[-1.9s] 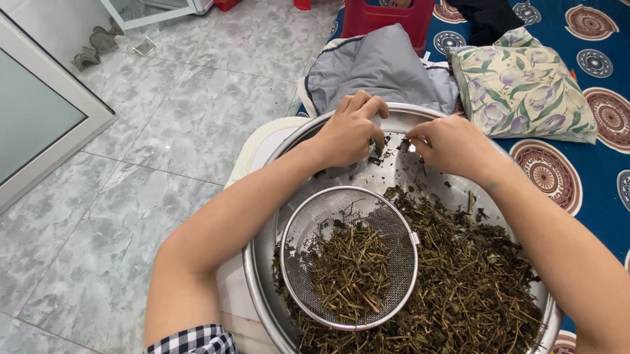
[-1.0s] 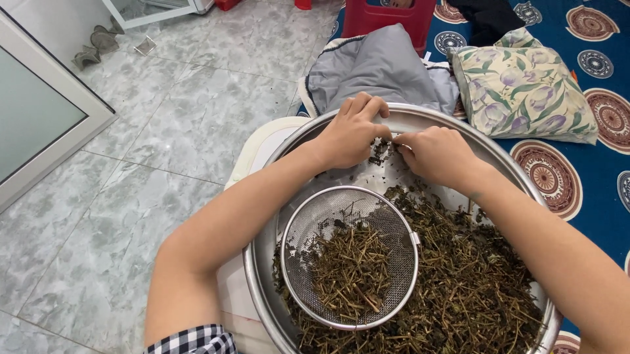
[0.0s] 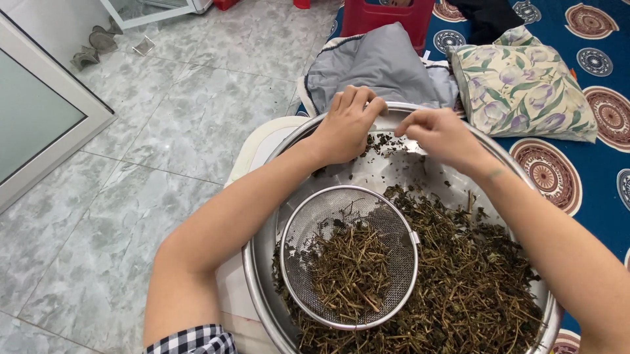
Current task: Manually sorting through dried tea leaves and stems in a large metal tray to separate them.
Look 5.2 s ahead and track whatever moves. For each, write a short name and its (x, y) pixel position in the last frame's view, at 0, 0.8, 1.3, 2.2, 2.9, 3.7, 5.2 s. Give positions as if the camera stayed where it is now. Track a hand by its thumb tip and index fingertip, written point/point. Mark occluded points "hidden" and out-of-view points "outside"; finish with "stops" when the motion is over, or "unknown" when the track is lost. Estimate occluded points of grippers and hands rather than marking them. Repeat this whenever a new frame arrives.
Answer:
small pile of dark tea leaf bits: (380, 146) (380, 146) (380, 146) (383, 146) (355, 156) (321, 167) (334, 151)
left hand: (363, 125)/(377, 114) (362, 124)/(381, 115) (360, 125)/(382, 115) (386, 161)/(384, 123) (443, 169)/(436, 143) (395, 141)/(402, 130) (337, 163)/(342, 146)
right hand: (412, 136)/(397, 138) (402, 153)/(389, 145) (395, 161)/(385, 159) (459, 95)/(456, 103) (489, 81)/(493, 88) (502, 74)/(507, 87) (491, 77)/(495, 88)

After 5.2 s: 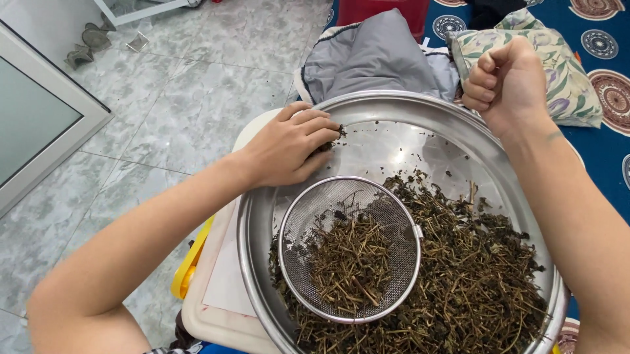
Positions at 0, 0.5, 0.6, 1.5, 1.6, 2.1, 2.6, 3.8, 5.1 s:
small pile of dark tea leaf bits: (329, 142) (314, 154) (315, 152) (315, 155) (315, 154) (314, 152) (311, 146) stops
handful of dried tea leaves and stems: hidden hidden hidden hidden hidden hidden hidden (408, 186) (397, 141)
left hand: (333, 154)/(338, 137) (343, 129)/(326, 125) (336, 122)/(331, 117) (338, 134)/(334, 117) (329, 118)/(333, 118) (382, 144)/(374, 145) (330, 107)/(339, 110) (391, 207)/(398, 177) (382, 121)/(384, 117)
right hand: (493, 58)/(497, 70) (491, 64)/(479, 66) (487, 73)/(484, 69) (471, 86)/(474, 79) (472, 86)/(474, 79) (461, 88)/(463, 83) (366, 212)/(334, 228) (418, 210)/(411, 176) (414, 128)/(414, 125)

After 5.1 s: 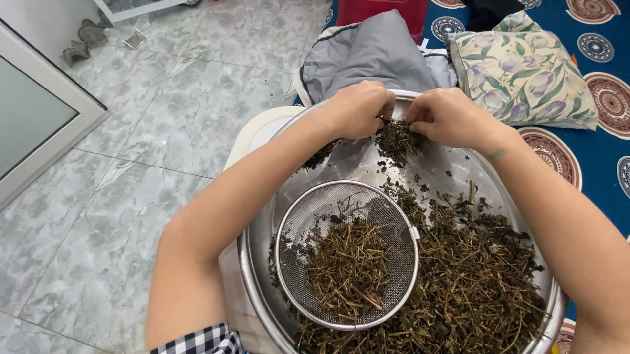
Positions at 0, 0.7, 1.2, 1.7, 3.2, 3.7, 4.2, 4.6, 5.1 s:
handful of dried tea leaves and stems: (397, 141) (393, 141) (393, 141) (398, 141) (398, 141) (405, 144) (395, 148) (396, 146) (413, 143)
left hand: (381, 121)/(384, 116) (381, 112)/(387, 112) (378, 106)/(387, 107) (381, 102)/(389, 101) (401, 110)/(401, 93) (400, 147)/(396, 139) (392, 134)/(392, 129) (398, 140)/(398, 129) (396, 159)/(400, 149)
right hand: (413, 128)/(413, 125) (402, 134)/(403, 128) (402, 133)/(405, 130) (412, 120)/(407, 111) (405, 98)/(403, 105) (420, 125)/(409, 134) (413, 153)/(410, 151) (410, 135)/(413, 132) (455, 88)/(455, 95)

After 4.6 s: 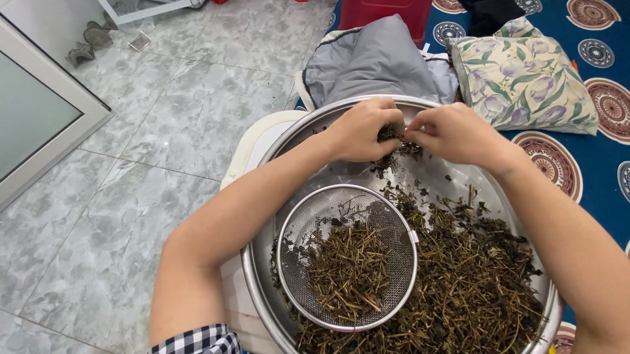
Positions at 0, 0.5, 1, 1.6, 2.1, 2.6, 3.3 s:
handful of dried tea leaves and stems: (397, 149) (413, 146) (395, 153) (405, 147) (402, 145) (390, 147) (411, 143)
left hand: (398, 143)/(398, 133) (396, 162)/(400, 153) (412, 120)/(409, 117) (400, 151)/(395, 138) (401, 129)/(400, 125) (397, 122)/(395, 116) (399, 146)/(401, 139)
right hand: (410, 139)/(413, 136) (455, 93)/(455, 100) (413, 89)/(403, 121) (411, 139)/(416, 136) (423, 133)/(420, 128) (409, 134)/(413, 136) (460, 72)/(442, 93)

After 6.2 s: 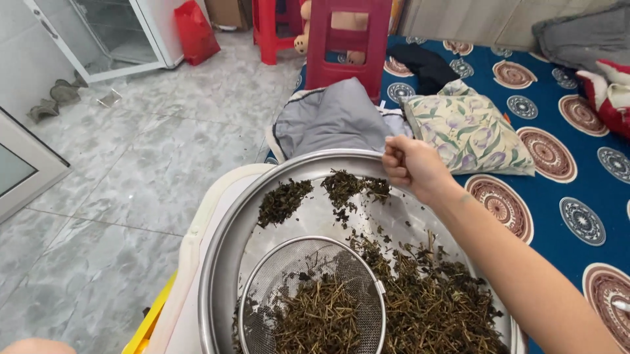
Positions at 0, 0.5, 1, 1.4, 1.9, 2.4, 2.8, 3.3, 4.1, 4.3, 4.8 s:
right hand: (390, 141)/(391, 152) (372, 143)/(371, 154) (373, 148)/(369, 153) (380, 159)/(367, 158) (371, 181)/(363, 174) (371, 184)/(370, 182) (372, 167)/(369, 168) (390, 138)/(395, 156) (363, 179)/(367, 178) (366, 163)/(367, 167) (394, 148)/(386, 148)

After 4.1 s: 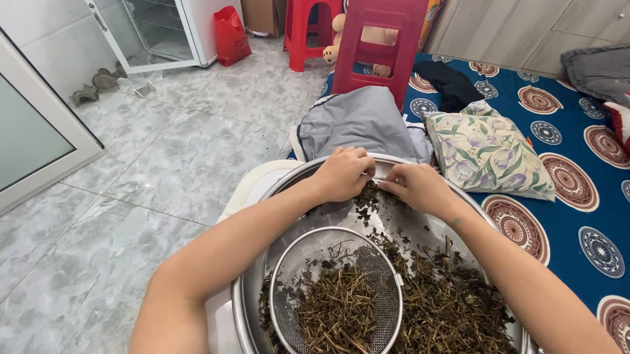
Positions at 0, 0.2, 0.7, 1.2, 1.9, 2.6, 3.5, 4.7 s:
left hand: (368, 178)/(368, 175) (367, 177)/(367, 174) (358, 196)/(347, 187) (363, 175)/(361, 172) (361, 178)/(368, 170) (372, 186)/(374, 176) (373, 184)/(373, 177) (363, 153)/(365, 142)
right hand: (383, 183)/(386, 182) (388, 168)/(389, 171) (417, 155)/(409, 155) (385, 178)/(380, 174) (386, 180)/(387, 176) (392, 168)/(393, 179) (397, 177)/(386, 179) (423, 152)/(418, 158)

